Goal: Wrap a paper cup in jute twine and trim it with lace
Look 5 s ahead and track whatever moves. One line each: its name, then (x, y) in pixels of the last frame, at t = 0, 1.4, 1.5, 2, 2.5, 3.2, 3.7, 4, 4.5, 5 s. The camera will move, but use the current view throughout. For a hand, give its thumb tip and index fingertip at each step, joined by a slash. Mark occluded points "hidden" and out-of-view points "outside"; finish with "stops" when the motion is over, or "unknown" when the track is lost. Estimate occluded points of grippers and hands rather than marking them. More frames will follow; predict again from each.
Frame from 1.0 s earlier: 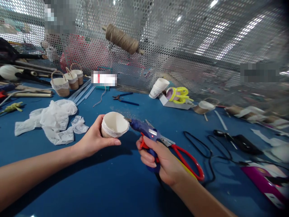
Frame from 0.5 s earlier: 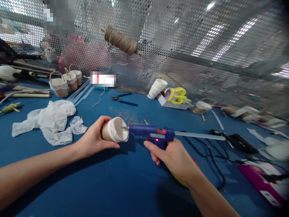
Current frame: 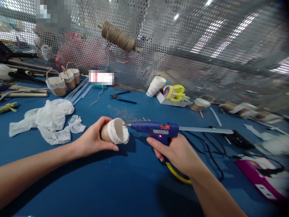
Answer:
twine-wrapped paper cup with lace trim: (115, 131) (113, 147) (113, 147) (114, 144) (114, 130) (115, 127) (113, 128) (114, 130) (115, 132) (118, 137)
blue hot glue gun: (156, 130) (157, 133) (155, 136) (156, 135) (158, 131) (164, 124) (159, 130) (158, 131) (158, 127) (155, 129)
left hand: (119, 147)/(114, 125) (107, 153)/(124, 141) (107, 149)/(124, 144) (106, 148)/(122, 142) (116, 148)/(114, 124) (114, 136)/(114, 122) (117, 144)/(113, 120) (117, 148)/(114, 123) (115, 151)/(118, 125) (115, 158)/(121, 130)
right hand: (145, 138)/(157, 152) (150, 145)/(159, 152) (150, 150)/(165, 159) (149, 147)/(163, 159) (150, 142)/(164, 158) (153, 132)/(151, 132) (148, 137)/(153, 144) (148, 137)/(147, 140) (147, 134)/(149, 142) (146, 136)/(144, 141)

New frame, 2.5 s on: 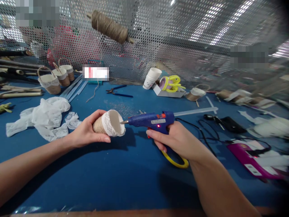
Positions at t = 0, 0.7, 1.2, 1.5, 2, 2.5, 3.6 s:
twine-wrapped paper cup with lace trim: (110, 124) (111, 120) (110, 122) (110, 124) (111, 125) (114, 130) (113, 126)
blue hot glue gun: (152, 121) (158, 114) (154, 120) (152, 121) (153, 118) (149, 119) (159, 119)
left hand: (112, 140)/(110, 118) (110, 129)/(110, 116) (114, 136)/(109, 114) (113, 140)/(111, 117) (111, 142)/(114, 119) (111, 148)/(117, 123) (111, 143)/(115, 120)
right hand: (145, 132)/(158, 145) (148, 122)/(146, 122) (143, 127)/(148, 134) (143, 127)/(143, 130) (142, 125)/(144, 133) (141, 126)/(140, 132) (147, 125)/(146, 129)

